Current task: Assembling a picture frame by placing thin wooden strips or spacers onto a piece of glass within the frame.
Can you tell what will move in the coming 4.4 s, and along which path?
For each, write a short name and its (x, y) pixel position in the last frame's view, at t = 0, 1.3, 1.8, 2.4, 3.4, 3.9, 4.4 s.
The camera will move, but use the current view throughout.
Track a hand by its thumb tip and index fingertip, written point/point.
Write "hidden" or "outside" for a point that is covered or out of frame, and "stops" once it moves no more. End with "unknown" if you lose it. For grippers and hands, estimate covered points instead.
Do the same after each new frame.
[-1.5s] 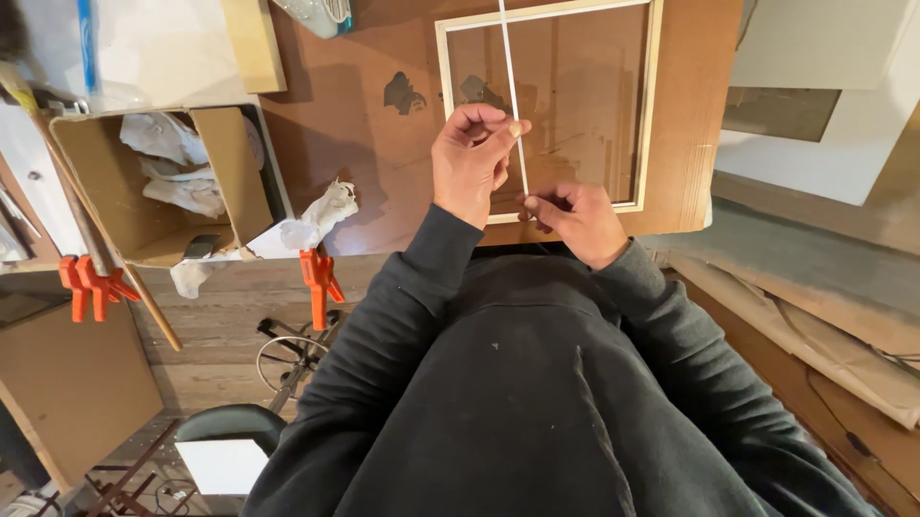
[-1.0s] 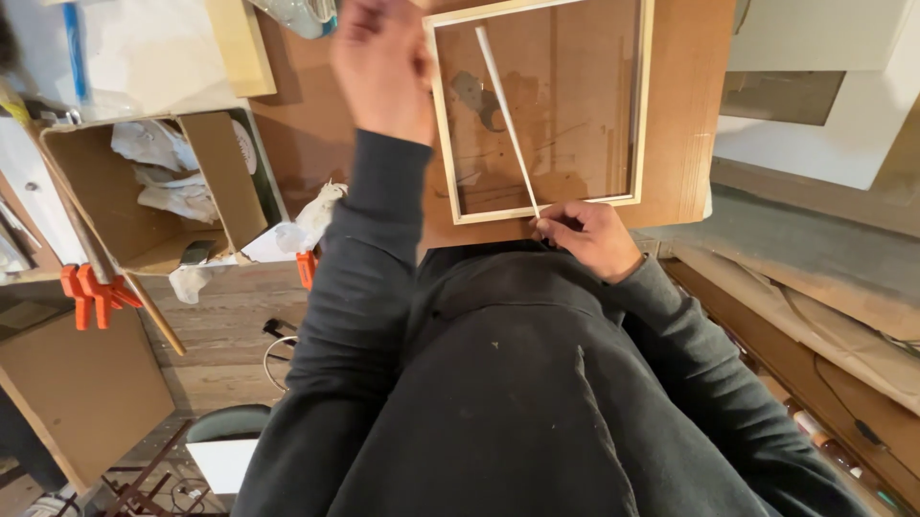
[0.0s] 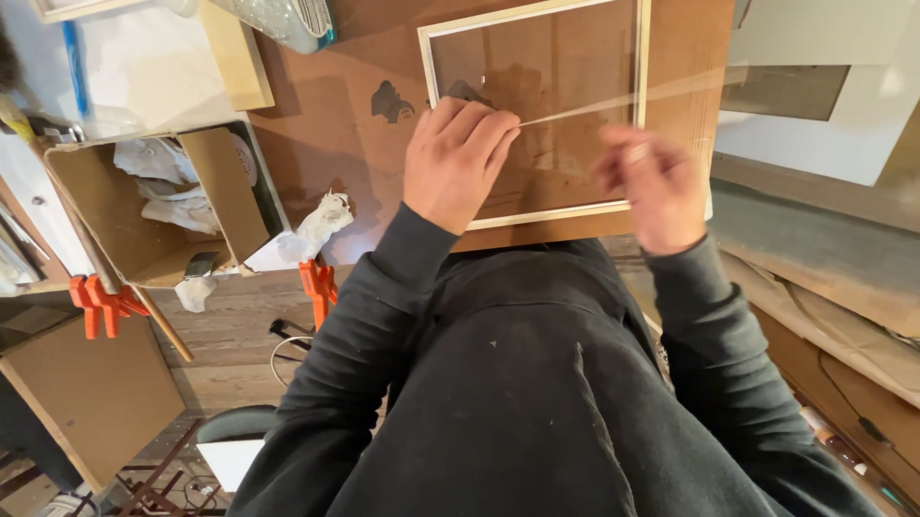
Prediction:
thin white spacer strip: (611, 103) (537, 138) (627, 103) (500, 130) (618, 98) (630, 97) (630, 95)
left hand: (509, 130)/(507, 121) (438, 130)/(435, 117) (540, 205)/(540, 198) (495, 116)/(496, 124) (478, 132)/(477, 120) (451, 143)/(451, 134) (450, 145)/(450, 136)
right hand: (623, 151)/(604, 145) (651, 152)/(647, 149) (580, 173)/(572, 169) (576, 216)/(571, 214) (628, 197)/(622, 202) (634, 186)/(636, 181) (632, 186)/(628, 188)

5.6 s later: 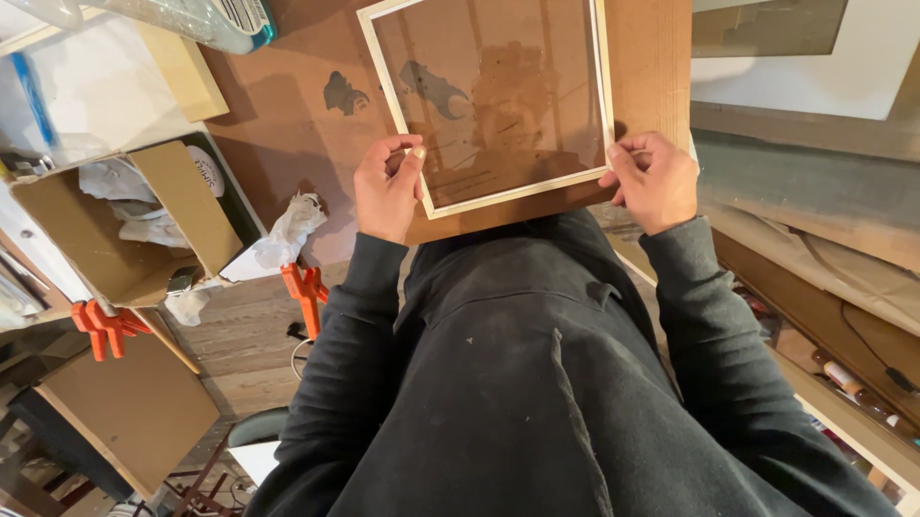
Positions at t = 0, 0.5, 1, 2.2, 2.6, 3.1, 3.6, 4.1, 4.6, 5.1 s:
thin white spacer strip: (599, 75) (591, 81) (594, 84) (569, 79) (551, 79) (539, 136) (452, 159) (467, 166) (491, 116) (398, 106)
left hand: (418, 151)/(418, 143) (520, 205)/(515, 191) (534, 201)/(541, 182) (572, 141)/(583, 139) (552, 146)/(562, 143) (489, 218)/(484, 218) (404, 262)/(408, 260) (396, 250)/(396, 249) (397, 193)/(406, 196) (361, 182)/(369, 185)
right hand: (615, 149)/(617, 152) (608, 144)/(615, 149) (611, 146)/(617, 147) (581, 181)/(576, 187) (563, 183)/(563, 184) (533, 161)/(522, 157) (479, 113)/(473, 114) (525, 101)/(521, 106) (602, 143)/(601, 138) (674, 145)/(678, 140)

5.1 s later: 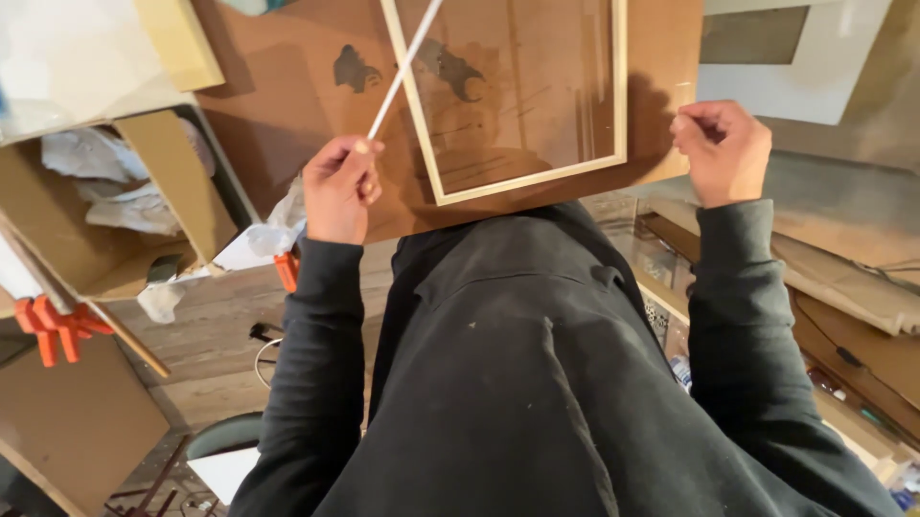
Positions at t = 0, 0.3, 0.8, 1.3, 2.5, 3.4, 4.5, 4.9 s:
thin white spacer strip: (407, 65) (404, 59) (531, 99) (512, 78) (502, 87) (504, 86) (497, 86) (495, 85)
thin white spacer strip: hidden hidden hidden (526, 174) (525, 171) (528, 168) (522, 160) (516, 150)
left hand: (364, 145)/(372, 149) (363, 142)/(374, 150) (427, 166)/(435, 172) (414, 163)/(426, 168) (409, 168)/(420, 172) stops
right hand: (680, 119)/(684, 115) (691, 117)/(693, 112) (630, 148)/(635, 138) (608, 160)/(619, 151) (609, 160)/(620, 150) (614, 141)/(623, 137) (613, 128)/(626, 121) (611, 135)/(621, 118)

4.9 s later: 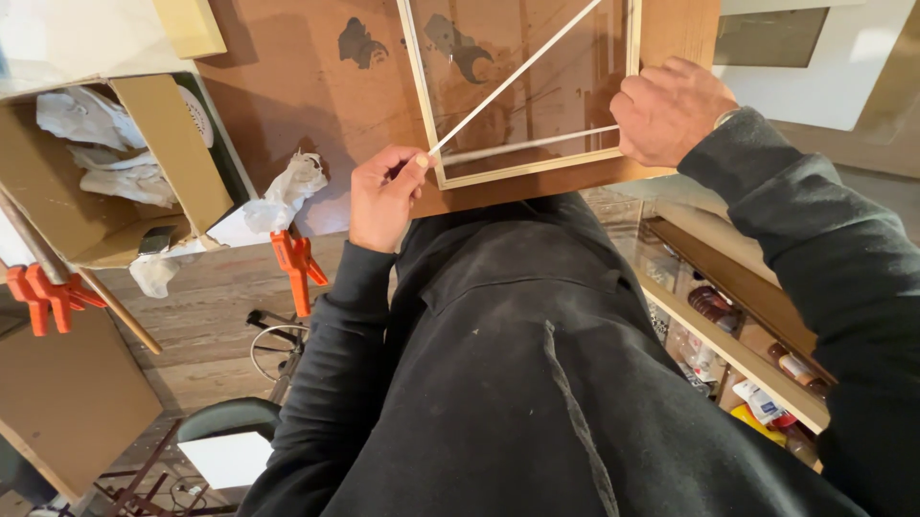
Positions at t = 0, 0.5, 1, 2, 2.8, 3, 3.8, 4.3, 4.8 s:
thin white spacer strip: (515, 76) (570, 99) (591, 87) (436, 15) (398, 13) (401, 13) outside (429, 36) (301, 112)
thin white spacer strip: (532, 144) (549, 136) (590, 85) (508, 192) (424, 155) (462, 117) (743, 56) (747, 52) (691, 134)
left hand: (423, 158)/(432, 161) (458, 157)/(458, 151) (463, 147)/(473, 149) (389, 117)/(403, 118) (363, 106)/(375, 108) (365, 106)/(377, 108) (376, 118)/(386, 116) (391, 142)/(397, 138) (352, 161)/(362, 160)
right hand: (630, 132)/(641, 115) (653, 135)/(675, 117) (717, 109)/(732, 114) (485, 210)/(482, 206) (463, 206)/(463, 194) (482, 197)/(483, 185) (665, 149)/(661, 150) (677, 129)/(669, 131) (569, 242)/(574, 236)

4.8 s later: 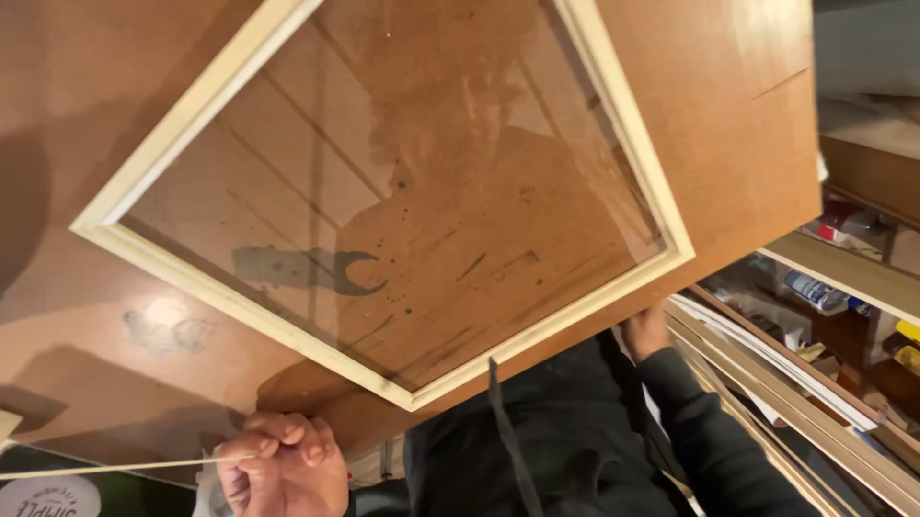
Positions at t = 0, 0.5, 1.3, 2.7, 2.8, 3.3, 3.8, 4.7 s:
thin white spacer strip: (115, 467) (163, 273) (160, 284) (175, 323) (178, 322) (351, 334) (519, 464) (503, 461)
thin white spacer strip: (861, 197) (769, 216) (647, 172) (633, 275) (633, 266) (663, 386) stops
left hand: (250, 463)/(264, 455) (274, 384)/(280, 376) (235, 442)/(251, 432) (249, 461)/(265, 448) (250, 461)/(267, 448) (296, 488)/(314, 475) outside/(390, 506) (394, 512)/(390, 501)
right hand: (633, 298)/(636, 284) (672, 283)/(666, 283) (696, 342)/(689, 311) (674, 364)/(704, 366) (672, 358)/(701, 359) (801, 342)/(789, 317) (700, 404)/(682, 376) (647, 410)/(634, 388)

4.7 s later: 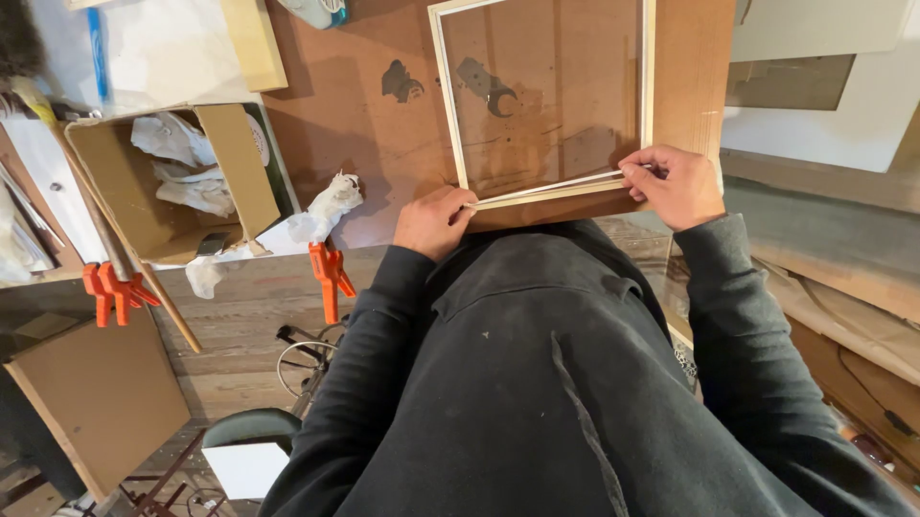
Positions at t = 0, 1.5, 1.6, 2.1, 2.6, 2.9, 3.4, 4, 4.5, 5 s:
thin white spacer strip: (546, 188) (562, 186) (568, 184) (559, 195) (555, 194) (546, 195) (552, 196) (559, 199) (541, 212) (520, 210)
thin white spacer strip: (643, 83) (643, 83) (643, 83) (643, 83) (643, 83) (643, 83) (643, 83) (643, 83) (654, 120) (636, 117)
left hand: (470, 209)/(470, 203) (523, 198)/(523, 194) (566, 199)/(569, 188) (620, 200)/(632, 188) (619, 205)/(627, 187) (616, 207)/(626, 186) (620, 203)/(630, 186) (630, 200)/(630, 194) (550, 207)/(542, 204) (523, 210)/(516, 206)
right hand: (630, 167)/(625, 166) (672, 168)/(669, 154) (666, 175)/(659, 158) (661, 179)/(651, 170) (660, 187)/(648, 177) (659, 189)/(647, 181) (657, 191)/(650, 180) (656, 184)/(662, 178) (645, 168)/(647, 126) (632, 162)/(626, 133)

